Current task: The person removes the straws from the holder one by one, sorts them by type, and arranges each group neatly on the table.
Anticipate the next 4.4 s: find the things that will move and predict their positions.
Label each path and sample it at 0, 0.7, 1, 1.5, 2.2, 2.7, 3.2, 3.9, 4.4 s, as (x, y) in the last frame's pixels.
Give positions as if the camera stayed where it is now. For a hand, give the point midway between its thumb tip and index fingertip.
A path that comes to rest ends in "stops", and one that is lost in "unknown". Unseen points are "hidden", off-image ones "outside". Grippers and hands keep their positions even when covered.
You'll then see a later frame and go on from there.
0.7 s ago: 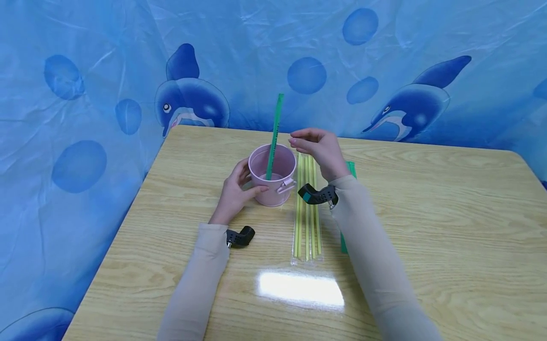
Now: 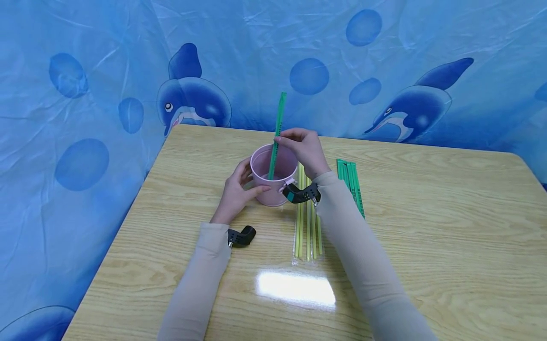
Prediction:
green wrapped straw: (277, 138) (286, 131) (292, 129) (309, 123) (332, 123) (369, 136) (407, 159) (387, 185) (374, 203)
right hand: (281, 138) (289, 132) (296, 127) (313, 124) (334, 126) (369, 139) (413, 157) (393, 175) (379, 185)

